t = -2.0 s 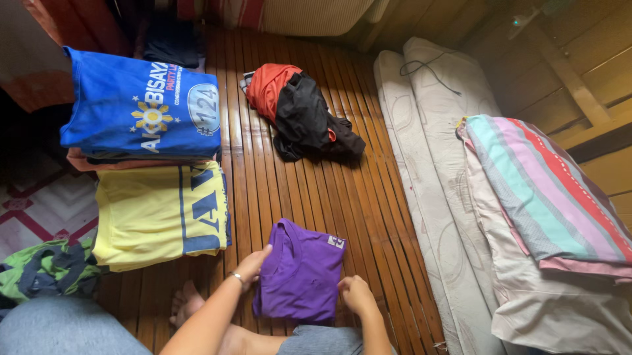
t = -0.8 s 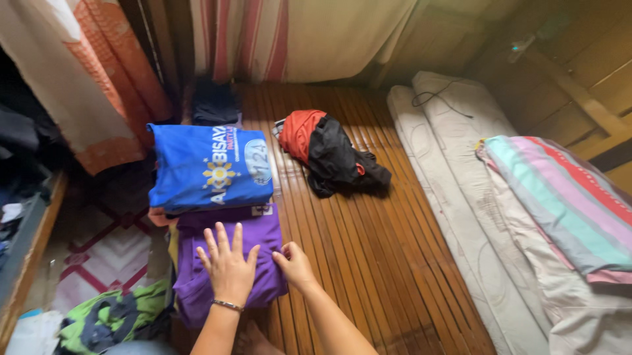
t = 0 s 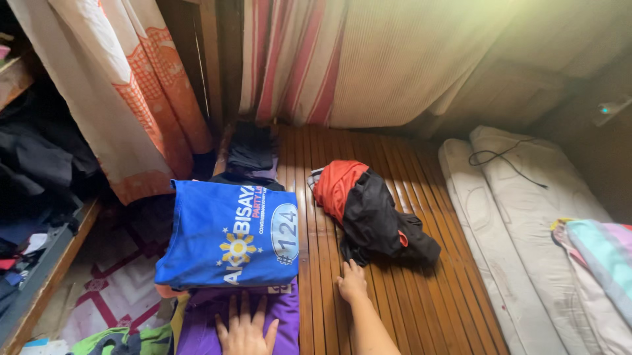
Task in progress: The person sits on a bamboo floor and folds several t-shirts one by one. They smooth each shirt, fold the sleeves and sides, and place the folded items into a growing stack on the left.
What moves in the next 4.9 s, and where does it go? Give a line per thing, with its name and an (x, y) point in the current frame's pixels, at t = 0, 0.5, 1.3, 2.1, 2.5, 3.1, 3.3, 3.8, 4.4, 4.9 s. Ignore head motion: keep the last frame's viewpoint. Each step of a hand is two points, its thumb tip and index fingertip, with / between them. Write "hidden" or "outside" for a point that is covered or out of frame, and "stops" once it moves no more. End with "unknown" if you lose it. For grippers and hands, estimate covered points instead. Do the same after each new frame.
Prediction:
orange and black sleeveless shirt: (361, 207) (342, 261) outside outside outside outside outside outside outside outside
left hand: (278, 319)/(262, 294) (276, 330)/(258, 305) outside outside outside outside outside outside outside outside
right hand: (339, 279)/(346, 260) outside outside outside outside outside outside outside outside outside

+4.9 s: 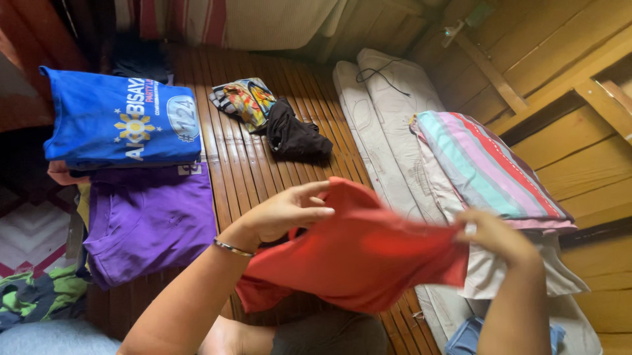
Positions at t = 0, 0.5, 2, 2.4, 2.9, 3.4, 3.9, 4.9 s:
orange and black sleeveless shirt: (351, 251) (313, 222) (311, 249) (306, 248) (312, 248) (380, 188) (379, 213) (323, 225)
left hand: (328, 210)/(336, 184) (295, 253)/(291, 251) (257, 248)/(244, 227) (247, 259)/(245, 246) (261, 260)/(265, 241) (353, 127)/(363, 122) (346, 123)/(343, 125) (274, 250)/(276, 244)
right hand: (452, 239)/(450, 228) (352, 214)/(352, 198) (387, 272)/(388, 266) (357, 264)/(356, 265) (385, 256)/(388, 255) (504, 244)/(508, 233) (477, 220)/(481, 218) (397, 316)/(394, 310)

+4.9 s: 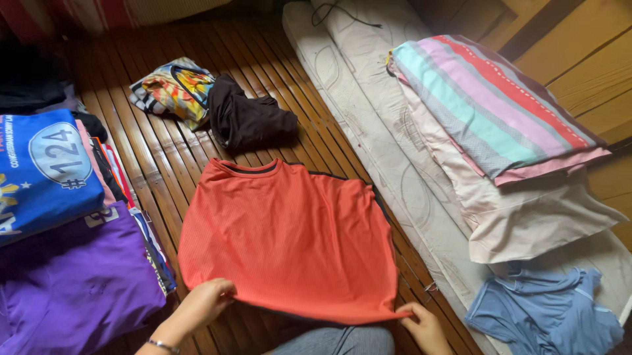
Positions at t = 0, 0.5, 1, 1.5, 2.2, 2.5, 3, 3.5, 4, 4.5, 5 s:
orange and black sleeveless shirt: (291, 242) (291, 242) (287, 236) (289, 237) (288, 243) (306, 232) (334, 169) (306, 224) (289, 247) (288, 247) (284, 244)
left hand: (232, 300)/(234, 292) (221, 243)/(217, 235) (219, 263)/(204, 257) (188, 233)/(193, 231) (166, 233)/(167, 238) (167, 199)/(158, 198) (159, 79)/(138, 64) (187, 207)/(181, 195) (173, 235)/(174, 236) (217, 186)/(215, 176) (230, 177)/(229, 173)
right hand: (402, 319)/(398, 311) (365, 261)/(368, 253) (370, 264)/(378, 247) (378, 264)/(383, 251) (430, 278)/(434, 257) (483, 270)/(491, 247) (514, 172)/(536, 147) (413, 290)/(422, 271) (393, 333)/(398, 324) (357, 244)/(362, 230) (367, 233)/(370, 226)

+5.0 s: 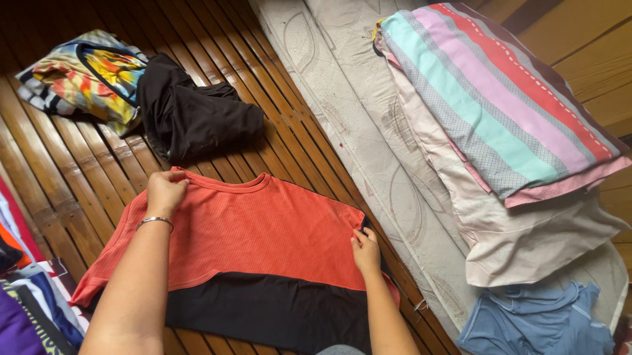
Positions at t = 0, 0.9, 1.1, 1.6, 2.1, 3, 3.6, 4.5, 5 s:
orange and black sleeveless shirt: (259, 258) (257, 270) (251, 270) (261, 271) (260, 277) (237, 262) (247, 276) (229, 268) (228, 305)
left hand: (186, 181)/(184, 175) (186, 188)/(182, 181) (190, 181)/(187, 172) (134, 205)/(145, 201) (207, 296)/(206, 278) outside outside/(266, 344) (209, 347)/(194, 343) (136, 325)/(181, 303)
right hand: (354, 238)/(356, 230) (393, 302)/(388, 295) (397, 297)/(394, 291) (415, 318)/(408, 309) (377, 333)/(386, 325) (289, 295)/(310, 272) (299, 303)/(307, 291) (246, 291)/(247, 287) outside

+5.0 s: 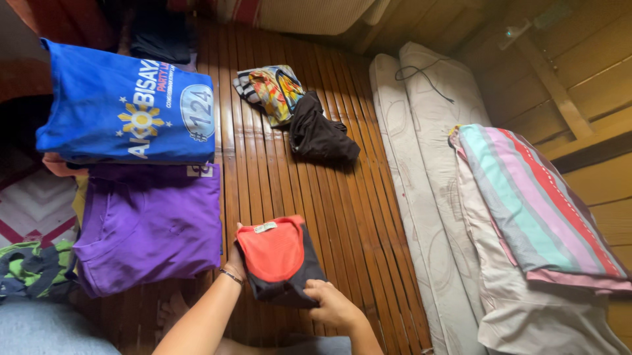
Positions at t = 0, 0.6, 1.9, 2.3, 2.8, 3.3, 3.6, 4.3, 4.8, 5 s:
orange and black sleeveless shirt: (279, 260) (293, 286) (166, 204) stops
dark brown t-shirt: (319, 133) (319, 133) (319, 133) (319, 133) (334, 144) (302, 266) (295, 275) (292, 302) (304, 304) (306, 308)
left hand: (241, 224)/(271, 227) (275, 278)/(278, 246) (282, 259)/(280, 231) (282, 233)/(275, 210) (276, 233)/(269, 211) (271, 261)/(271, 244) (310, 325)/(310, 324) (321, 297)/(327, 302) (294, 281)/(306, 286) (274, 258)/(280, 262)
right hand: (313, 310)/(295, 299) (307, 298)/(322, 283) (255, 211)/(251, 199) (317, 177)/(320, 170) (310, 175)/(313, 169) (293, 325)/(297, 320) (315, 290)/(324, 293) (334, 315)/(341, 301) (350, 310)/(341, 304) (381, 315)/(371, 308)

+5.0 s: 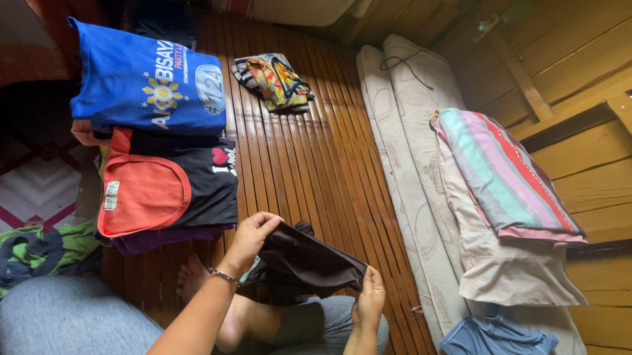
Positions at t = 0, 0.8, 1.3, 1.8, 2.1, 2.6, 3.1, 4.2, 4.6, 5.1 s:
dark brown t-shirt: (304, 264) (314, 263) (362, 252) (296, 261) (314, 265) (296, 259) (331, 264) (286, 255) (271, 258) (269, 257)
left hand: (276, 218)/(281, 222) (319, 246)/(308, 209) (260, 231)/(271, 217) (288, 258)/(283, 255) (301, 235)/(313, 229) (311, 267)/(324, 221) (299, 246)/(312, 242) (322, 261)/(316, 253) (324, 247)/(329, 246) (320, 239)/(328, 244)
right hand: (369, 268)/(361, 263) (342, 245)/(333, 239) (484, 283)/(466, 256) (309, 277)/(324, 243) (332, 255)/(353, 248) (347, 265)/(339, 248) (387, 245)/(394, 233) (375, 258)/(371, 254) (362, 254)/(364, 249) (327, 266)/(321, 258)

